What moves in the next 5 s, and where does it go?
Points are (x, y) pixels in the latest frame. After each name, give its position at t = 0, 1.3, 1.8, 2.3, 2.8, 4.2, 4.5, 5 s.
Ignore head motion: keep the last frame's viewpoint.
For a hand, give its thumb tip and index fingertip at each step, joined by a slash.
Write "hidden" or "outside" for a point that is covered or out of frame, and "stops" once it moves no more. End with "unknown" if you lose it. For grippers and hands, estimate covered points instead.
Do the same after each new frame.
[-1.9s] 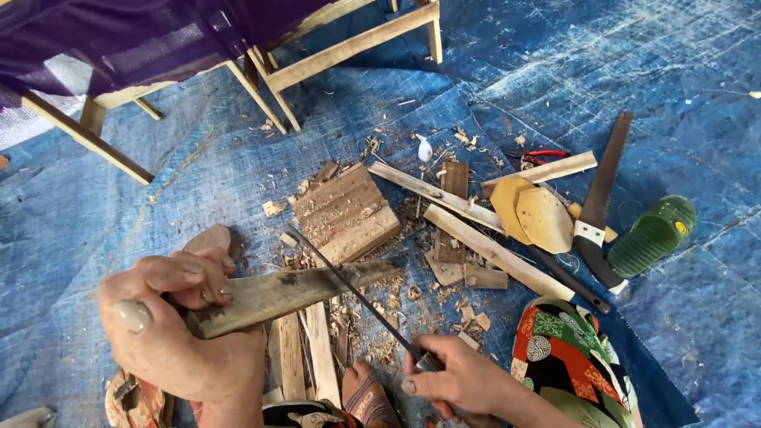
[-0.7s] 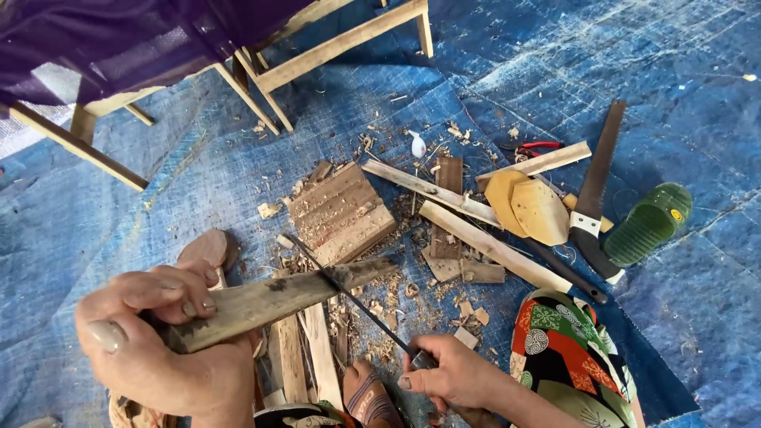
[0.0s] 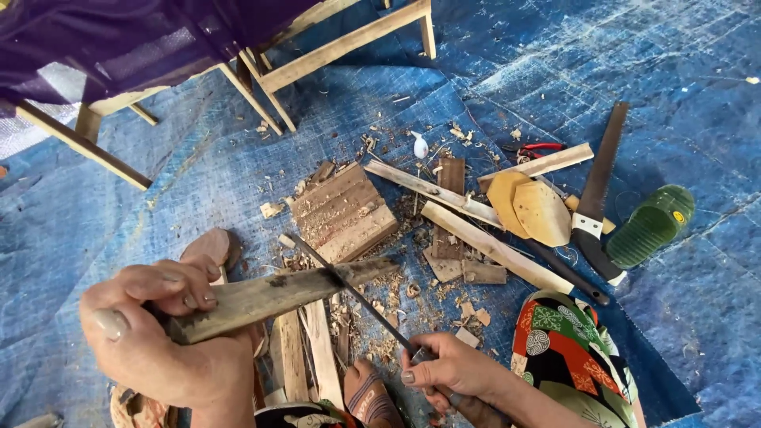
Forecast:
left hand: (109, 306)/(156, 294) (86, 293)/(134, 306) (87, 324)/(148, 294) (100, 307)/(148, 307) (96, 322)/(152, 303) (89, 312)/(142, 301) (84, 320)/(146, 311) (143, 285)/(161, 314)
right hand: (406, 380)/(410, 371) (404, 374)/(410, 368) (404, 380)/(410, 371) (417, 392)/(418, 388) (406, 383)/(415, 378) (414, 396)/(414, 383) (404, 378)/(410, 371) (406, 376)/(414, 368)

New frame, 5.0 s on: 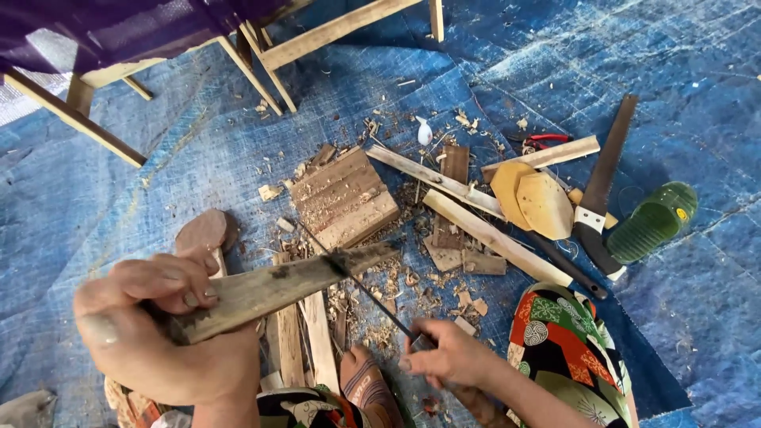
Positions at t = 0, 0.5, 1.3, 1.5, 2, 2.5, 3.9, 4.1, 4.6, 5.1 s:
left hand: (135, 270)/(154, 300) (87, 304)/(140, 292) (118, 277)/(159, 287) (128, 274)/(156, 293) (117, 281)/(152, 303) (102, 284)/(152, 287) (156, 268)/(167, 280) (111, 279)/(148, 295) (115, 262)/(144, 291) (107, 274)/(146, 286)
right hand: (401, 366)/(409, 358) (410, 386)/(415, 380) (405, 366)/(412, 363) (405, 363)/(410, 358) (402, 363)/(409, 360) (413, 390)/(417, 381) (406, 357)/(409, 352) (402, 360)/(404, 356) (400, 358)/(404, 351) (407, 381)/(416, 373)

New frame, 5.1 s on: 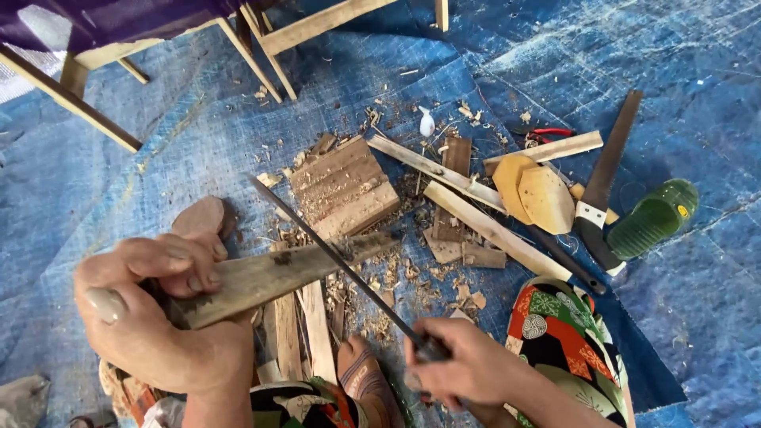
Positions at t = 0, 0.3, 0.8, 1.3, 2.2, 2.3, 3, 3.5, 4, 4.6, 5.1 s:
curved machete with wooden handle: (383, 307) (395, 310) (394, 312) (386, 308) (399, 311) (400, 313) (402, 314) (401, 309) (372, 315) (375, 316) (401, 307)
left hand: (116, 259)/(154, 273) (121, 267)/(156, 286) (97, 271)/(144, 284) (107, 266)/(162, 269) (85, 284)/(141, 275) (111, 269)/(154, 277) (117, 266)/(150, 280) (92, 263)/(134, 271) (74, 273)/(136, 276) (69, 287)/(129, 273) (90, 284)/(109, 260)
right hand: (410, 377)/(419, 369) (404, 352)/(408, 347) (399, 357)/(407, 351) (411, 382)/(413, 370) (405, 352)/(407, 348) (412, 349)/(411, 345) (416, 353)/(415, 347) (409, 353)/(410, 345) (405, 381)/(409, 371) (407, 390)/(408, 376) (416, 340)/(413, 340)

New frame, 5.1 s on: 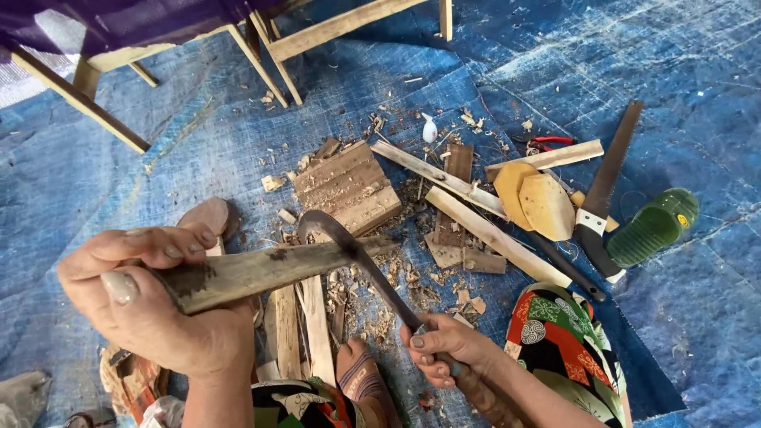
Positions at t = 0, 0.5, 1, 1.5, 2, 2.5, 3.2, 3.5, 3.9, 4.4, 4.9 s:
weathered wooden slat: (274, 269) (275, 255) (285, 238) (283, 242) (281, 244) (283, 238) (275, 246) (282, 245) (285, 246) (280, 245) (278, 246)
curved machete with wooden handle: (401, 309) (405, 295) (395, 298) (398, 302) (400, 300) (400, 294) (397, 297) (397, 299) (402, 298) (401, 299) (398, 292)
left hand: (108, 274)/(124, 254) (152, 228)/(161, 218) (142, 205)/(184, 220) (141, 209)/(180, 216) (133, 214)/(174, 223) (123, 210)/(174, 213) (124, 222)/(174, 221) (149, 212)/(186, 217) (154, 219)/(175, 219) (134, 231)/(183, 216) (132, 214)/(169, 230)
right hand: (414, 342)/(412, 342) (424, 309)/(416, 332) (409, 334)/(409, 340) (398, 341)/(406, 339) (405, 337)/(408, 334) (406, 342)/(412, 340) (402, 337)/(406, 334) (401, 338)/(406, 334) (405, 334)/(409, 333) (401, 337)/(408, 335) (417, 359)/(416, 346)

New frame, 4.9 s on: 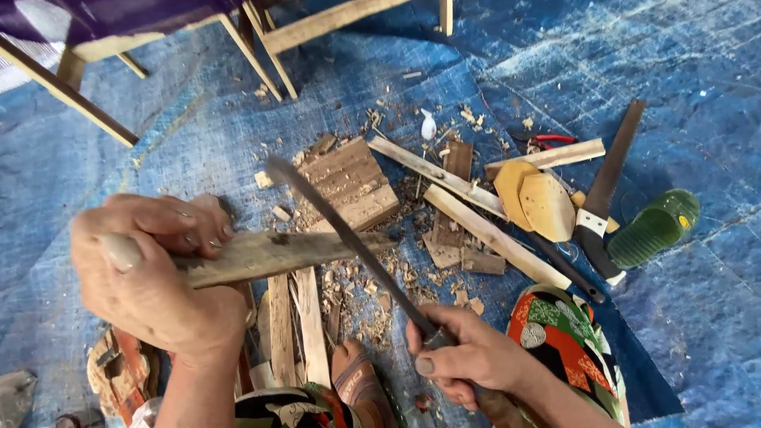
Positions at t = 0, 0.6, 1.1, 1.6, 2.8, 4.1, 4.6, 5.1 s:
left hand: (117, 220)/(159, 236) (111, 229)/(155, 236) (128, 234)/(167, 239) (112, 234)/(160, 240) (109, 239)/(167, 234) (91, 208)/(145, 218) (110, 236)/(163, 234) (126, 231)/(159, 237)
right hand: (419, 367)/(417, 353) (413, 362)/(413, 353) (400, 342)/(405, 341) (402, 342)/(406, 339) (401, 344)/(405, 342) (402, 335)/(409, 333) (407, 360)/(409, 352) (401, 338)/(404, 336)

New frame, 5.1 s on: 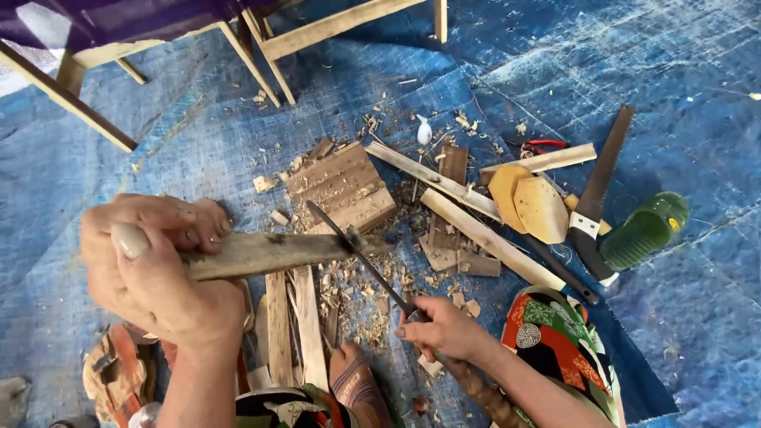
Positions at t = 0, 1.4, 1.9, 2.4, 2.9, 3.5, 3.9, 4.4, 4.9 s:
weathered wooden slat: (276, 252) (230, 319) (241, 309) (240, 311) (242, 304) (225, 280) (228, 282) (246, 278) (234, 272)
curved machete with wooden handle: (398, 300) (375, 345) (376, 346) (391, 327) (392, 328) (425, 310) (419, 340) (368, 334) (363, 328)
left hand: (127, 225)/(160, 232) (161, 311)/(131, 325) (121, 301)/(96, 328) (69, 324)/(82, 338) (138, 301)/(96, 312) (38, 258)/(45, 262) (39, 260)/(46, 275) (71, 257)/(94, 275) (42, 271)/(63, 276)
right hand: (399, 334)/(402, 332) (388, 390)/(402, 382) (389, 377)/(398, 370) (394, 359)/(403, 358) (399, 356)/(410, 356) (438, 356)/(427, 345) (437, 384)/(416, 357) (402, 392)/(400, 384) (390, 386)/(394, 377)

